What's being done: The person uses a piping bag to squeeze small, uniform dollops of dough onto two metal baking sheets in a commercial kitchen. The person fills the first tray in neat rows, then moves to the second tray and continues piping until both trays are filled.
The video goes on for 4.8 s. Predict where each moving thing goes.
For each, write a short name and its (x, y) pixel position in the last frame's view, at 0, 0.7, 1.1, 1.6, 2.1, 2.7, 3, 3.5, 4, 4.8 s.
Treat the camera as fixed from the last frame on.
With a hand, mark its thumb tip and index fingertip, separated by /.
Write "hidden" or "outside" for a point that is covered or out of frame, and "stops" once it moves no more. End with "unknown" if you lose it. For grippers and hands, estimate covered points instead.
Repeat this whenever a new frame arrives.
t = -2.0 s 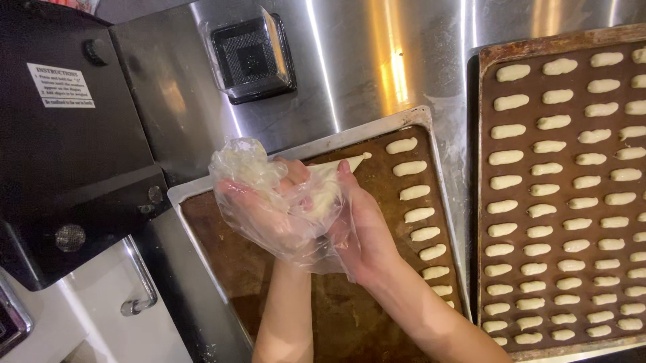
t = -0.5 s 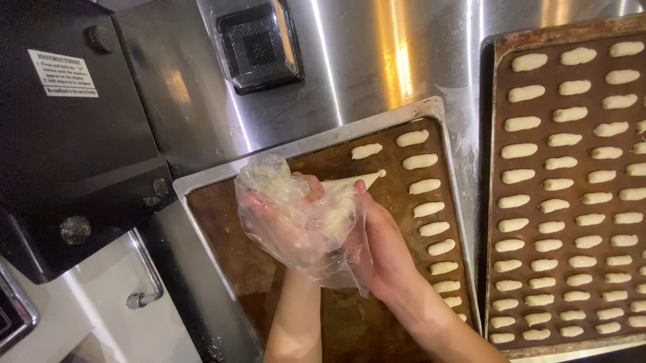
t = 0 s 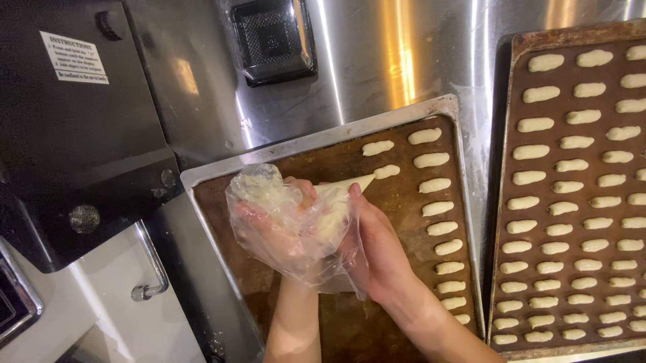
clear plastic piping bag of dough: (305, 217) (321, 234) (321, 234) (308, 241) (313, 263) (324, 258) (314, 261) (306, 279) (332, 280) (320, 286)
left hand: (288, 204)/(281, 184) (309, 223)/(309, 207) (298, 213)/(304, 207) (280, 222)/(297, 215) (260, 264)/(304, 241) (294, 243)/(319, 228) (299, 243)/(312, 229) (346, 288)/(306, 249) (324, 273)/(328, 252) (327, 269)/(325, 260)
right hand: (359, 188)/(323, 194) (373, 207)/(334, 216) (375, 211)/(338, 217) (359, 216)/(328, 221) (371, 231)/(338, 233) (374, 234)/(342, 235) (364, 235)/(330, 236) (361, 254)/(337, 257) (380, 251)/(349, 247) (367, 258)/(338, 255)

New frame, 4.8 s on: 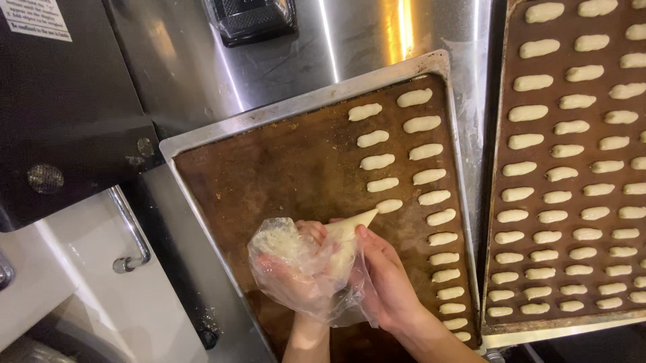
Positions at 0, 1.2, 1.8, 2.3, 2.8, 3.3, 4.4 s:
clear plastic piping bag of dough: (315, 258) (325, 273) (319, 297) (337, 284) (330, 292) (323, 303) (336, 306)
left hand: (322, 241)/(320, 232) (351, 257)/(322, 252) (291, 304)/(323, 281) (351, 271)/(337, 258) (348, 278)/(337, 266) (334, 295)/(323, 280) (341, 297)/(337, 282)
right hand: (363, 230)/(334, 227) (373, 245)/(339, 240) (361, 254)/(327, 255) (381, 260)/(355, 268) (370, 263)/(343, 270) (362, 265)/(338, 279) (373, 276)/(344, 286)

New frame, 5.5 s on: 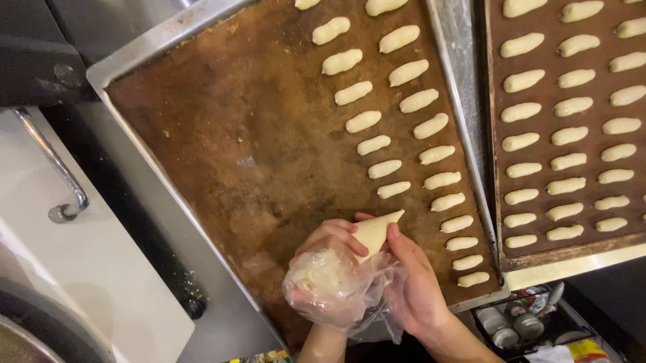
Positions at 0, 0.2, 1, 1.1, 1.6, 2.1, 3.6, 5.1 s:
clear plastic piping bag of dough: (345, 268) (343, 265) (333, 276) (331, 281) (345, 285) (337, 290) (337, 306) (354, 320)
left hand: (344, 270)/(356, 261) (373, 247)/(357, 259) (355, 253)/(344, 265) (359, 262)/(346, 273) (390, 280)/(360, 290) (363, 273)/(342, 291) (373, 289)/(350, 305) (379, 322)/(356, 321)
right hand: (396, 228)/(360, 220) (393, 227)/(357, 219) (382, 234)/(346, 229) (380, 236)/(345, 231) (387, 257)/(371, 274) (382, 264)/(359, 273) (382, 286)/(364, 279) (394, 289)/(377, 308)

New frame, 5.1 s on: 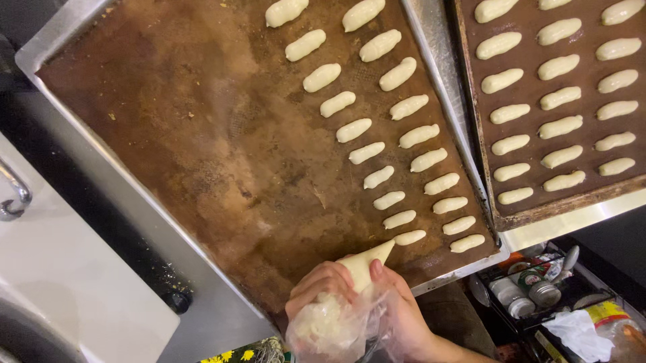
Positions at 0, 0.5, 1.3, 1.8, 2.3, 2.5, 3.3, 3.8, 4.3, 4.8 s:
clear plastic piping bag of dough: (343, 305) (366, 310) (367, 315) (338, 332) (198, 257) (7, 154) outside outside outside (0, 3)
left hand: (368, 305)/(344, 306) (392, 320)/(377, 307) (394, 315)/(366, 315) (318, 332)/(339, 312) (94, 324)/(166, 216) outside/(28, 93) outside outside outside outside/(67, 15)
right hand: (386, 269)/(369, 289) (410, 276)/(385, 285) (399, 278)/(374, 288) (403, 279)/(366, 289) (283, 198)/(249, 203) (182, 100)/(160, 102) outside outside outside/(163, 9) outside

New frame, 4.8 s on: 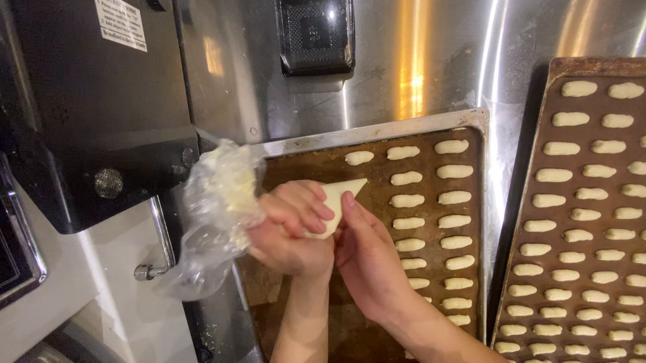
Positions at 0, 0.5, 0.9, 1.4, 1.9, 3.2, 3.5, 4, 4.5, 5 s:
clear plastic piping bag of dough: (258, 204) (267, 201) (258, 207) (273, 234) (284, 225) (295, 255) (288, 261) (273, 280) (303, 288) (298, 293)
left hand: (252, 214)/(299, 232) (255, 201)/(300, 231) (238, 220)/(292, 239) (270, 246)/(305, 264) (276, 237)/(319, 254) (336, 272)/(325, 280) (340, 287)/(321, 289) (316, 286)/(312, 302) (303, 322)/(333, 314) (315, 303)/(327, 318)
right hand: (353, 194)/(328, 206) (356, 197)/(335, 214) (344, 201)/(321, 219) (358, 223)/(334, 231) (365, 220)/(340, 228) (366, 242)/(341, 248) (362, 248)/(336, 255) (347, 251)/(319, 261) (372, 269)/(347, 270) (365, 271)/(335, 274)

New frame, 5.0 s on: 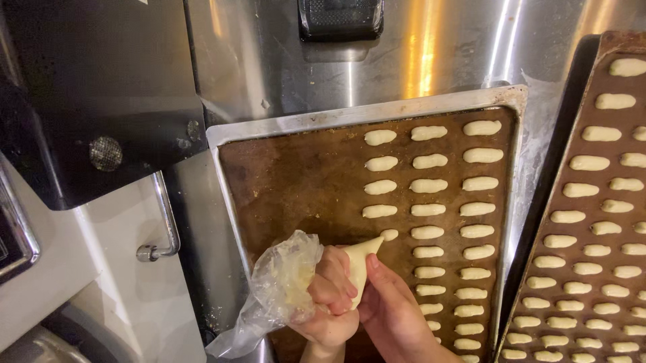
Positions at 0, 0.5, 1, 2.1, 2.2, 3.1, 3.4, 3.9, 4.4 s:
clear plastic piping bag of dough: (305, 279) (291, 296) outside outside outside hidden hidden hidden hidden
left hand: (324, 291)/(335, 307) (308, 329)/(330, 318) outside unknown
right hand: (375, 258)/(342, 260) (361, 264)/(341, 273) (413, 347)/(381, 337) outside outside unknown

